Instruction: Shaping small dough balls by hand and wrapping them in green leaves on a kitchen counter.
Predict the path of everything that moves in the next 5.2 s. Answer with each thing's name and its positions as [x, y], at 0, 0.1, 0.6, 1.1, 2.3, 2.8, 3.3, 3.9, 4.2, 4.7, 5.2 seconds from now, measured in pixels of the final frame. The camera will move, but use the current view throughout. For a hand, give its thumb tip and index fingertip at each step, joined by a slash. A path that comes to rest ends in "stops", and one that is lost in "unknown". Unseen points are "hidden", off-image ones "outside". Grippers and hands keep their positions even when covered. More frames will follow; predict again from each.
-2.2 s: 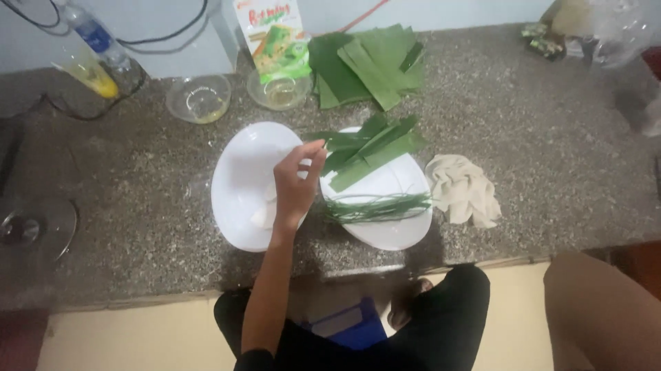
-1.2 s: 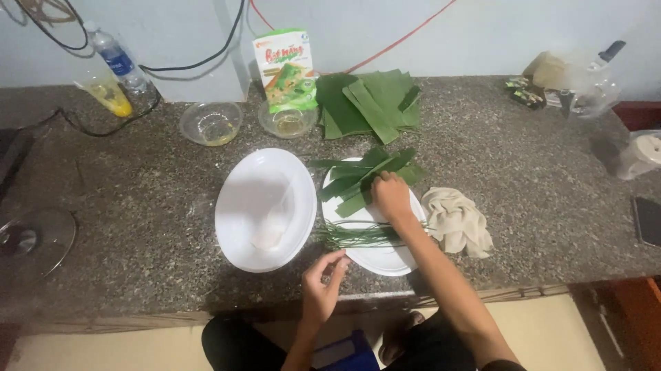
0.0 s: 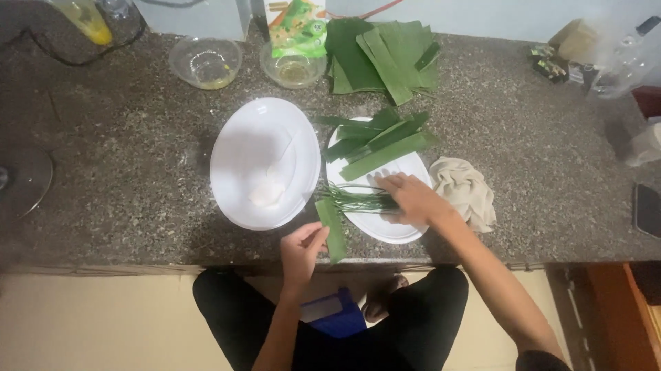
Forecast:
small rectangular banana leaf piece: [330, 229] [331, 240] [319, 262] [329, 277] [273, 122] [250, 129] [240, 134] [241, 136] [240, 138] [228, 133] [228, 133]
bunch of thin green leaf strings: [368, 202] [364, 203] [367, 198] [354, 179] [285, 132] [268, 134] [274, 136] [278, 137] [282, 141] stops
left hand: [330, 230]/[325, 226] [328, 240]/[324, 234] [315, 261]/[316, 258] [326, 278]/[329, 274] [271, 120]/[273, 120] [246, 128]/[245, 128] [235, 136]/[234, 136] [238, 139]/[238, 137] [235, 139]/[235, 136] [223, 138]/[221, 133] [221, 136]/[212, 136]
right hand: [387, 220]/[377, 183] [378, 219]/[370, 182] [368, 206]/[369, 209] [358, 192]/[360, 182] [295, 148]/[285, 126] [284, 136]/[279, 133] [291, 135]/[285, 136] [290, 142]/[291, 145] [289, 146]/[290, 147] [296, 149]/[287, 144] [296, 152]/[282, 138]

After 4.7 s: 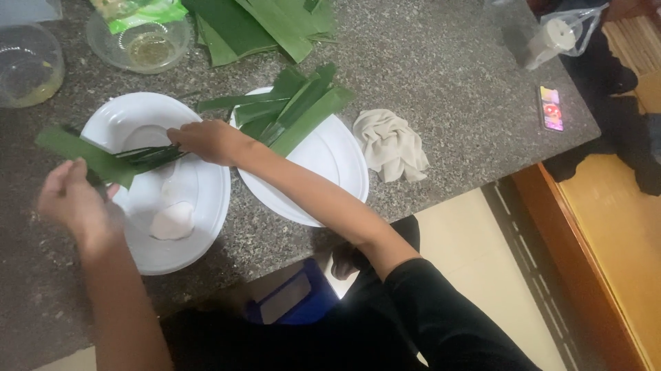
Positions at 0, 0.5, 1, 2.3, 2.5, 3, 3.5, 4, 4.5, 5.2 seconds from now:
small rectangular banana leaf piece: [87, 156] [82, 158] [134, 154] [269, 218] [271, 219] [272, 220] [297, 199] [292, 165] [304, 181] [304, 181]
bunch of thin green leaf strings: [147, 158] [150, 159] [161, 152] [120, 164] [134, 159] stops
white plastic spoon: [172, 180] [172, 180] [172, 180] [172, 180] [172, 180] [150, 178] [130, 172] [188, 204] [194, 211] [182, 81]
left hand: [82, 164]/[75, 159] [73, 165]/[58, 171] [129, 153]/[128, 161] [265, 219]/[262, 213] [265, 219]/[264, 214] [266, 220]/[265, 218] [292, 189]/[288, 189] [307, 177]/[305, 180] [220, 248]/[226, 260] [298, 210]/[289, 200]
right hand: [194, 145]/[179, 142] [198, 147]/[172, 136] [175, 162]/[175, 139] [176, 157]/[178, 165] [175, 158]/[187, 165] [155, 176]/[157, 172] [145, 176]/[148, 173] [208, 207]/[214, 202] [217, 205]/[223, 203] [210, 88]/[212, 92]

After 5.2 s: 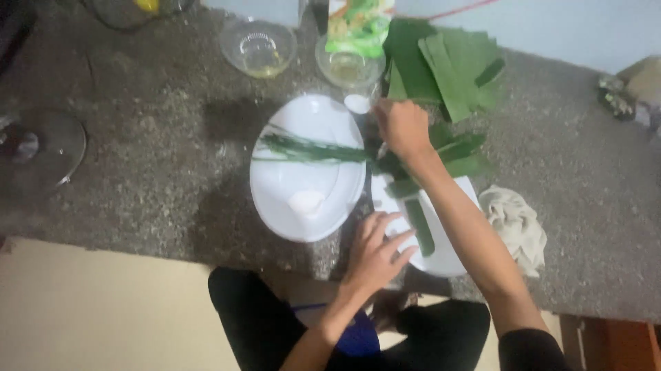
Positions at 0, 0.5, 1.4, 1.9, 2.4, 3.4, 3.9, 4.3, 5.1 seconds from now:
white plastic spoon: [366, 105] [361, 62] [367, 60] [392, 73] [456, 195] [433, 228] [448, 202] [466, 206] [359, 205]
left hand: [414, 247]/[411, 234] [418, 238]/[409, 220] [421, 236]/[411, 218] [419, 234]/[408, 218] [429, 243]/[413, 213] [428, 243]/[418, 211] [427, 244]/[418, 211] [426, 245]/[418, 212] [301, 237]/[299, 253]
right hand: [383, 118]/[382, 121] [383, 61]/[377, 69] [384, 62]/[377, 68] [406, 76]/[399, 86] [472, 198]/[471, 194] [445, 226]/[445, 228] [469, 222]/[458, 213] [474, 225]/[471, 216] [357, 215]/[358, 206]

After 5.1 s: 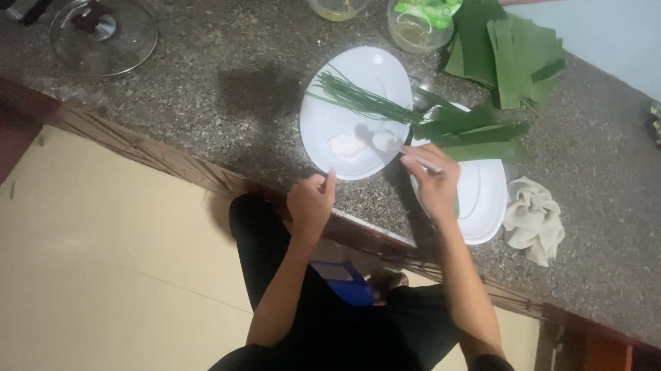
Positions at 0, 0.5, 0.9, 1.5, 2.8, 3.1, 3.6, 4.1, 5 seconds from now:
white plastic spoon: [404, 150] [373, 157] [372, 157] [367, 162] [487, 191] [489, 195] [495, 206] [480, 197] [480, 195]
left hand: [336, 175]/[330, 191] [338, 174]/[341, 187] [336, 173]/[338, 185] [337, 173]/[339, 185] [428, 199]/[437, 193] [440, 198]/[450, 195] [448, 206]/[448, 185] [446, 212]/[443, 187] [447, 211]/[444, 186]
right hand: [400, 159]/[404, 151] [374, 158]/[369, 154] [374, 156]/[368, 157] [371, 164]/[364, 167] [494, 190]/[493, 190] [494, 194]/[493, 191] [502, 204]/[498, 203] [488, 195]/[485, 195] [490, 195]/[486, 194]

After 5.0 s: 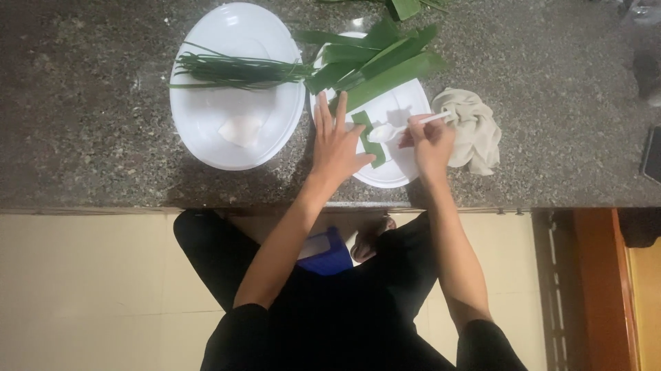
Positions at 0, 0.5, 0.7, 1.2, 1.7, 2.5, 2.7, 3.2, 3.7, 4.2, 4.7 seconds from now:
white plastic spoon: [405, 126] [398, 127] [397, 126] [387, 135] [392, 137] [413, 133] [408, 132] [416, 97] outside outside outside
left hand: [374, 156]/[364, 130] [374, 156]/[364, 130] [373, 156]/[364, 129] [374, 155]/[363, 133] [374, 154]/[370, 138] [374, 154]/[369, 138] [374, 155]/[367, 133] [373, 157]/[363, 125] [333, 174]/[324, 174] outside outside
right hand: [414, 122]/[410, 122] [404, 122]/[402, 127] [402, 118]/[400, 127] [394, 131]/[390, 140] [401, 131]/[398, 138] [421, 124]/[412, 130] [414, 125]/[408, 133] [422, 90]/[422, 90] outside outside outside

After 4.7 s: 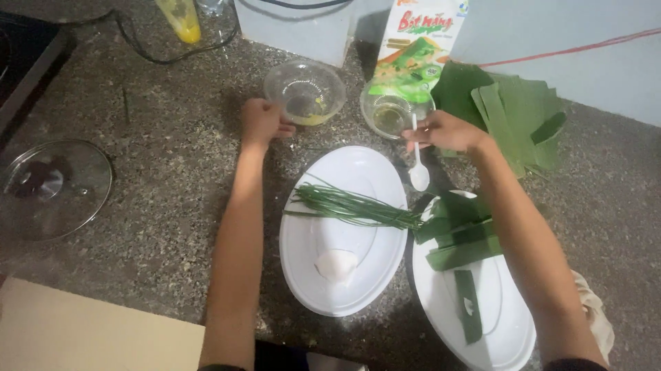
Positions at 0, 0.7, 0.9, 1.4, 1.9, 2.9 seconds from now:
white plastic spoon: [417, 157] [446, 188] [438, 160] [352, 151] [347, 156] [525, 298]
clear plastic bowl with yellow filling: [305, 93] [343, 156] [345, 162] [345, 160] [343, 161] [363, 180]
clear plastic bowl with oil: [396, 109] [414, 135] stops
left hand: [278, 105]/[281, 113] [307, 156]/[308, 165] [307, 160]/[306, 167] [305, 158]/[302, 164] [308, 158]/[304, 162] [462, 335]/[451, 310]
right hand: [403, 134]/[405, 143] [434, 162]/[433, 171] [437, 140]/[437, 149] [355, 141]/[355, 147] [347, 143]/[349, 157] [553, 291]/[549, 308]

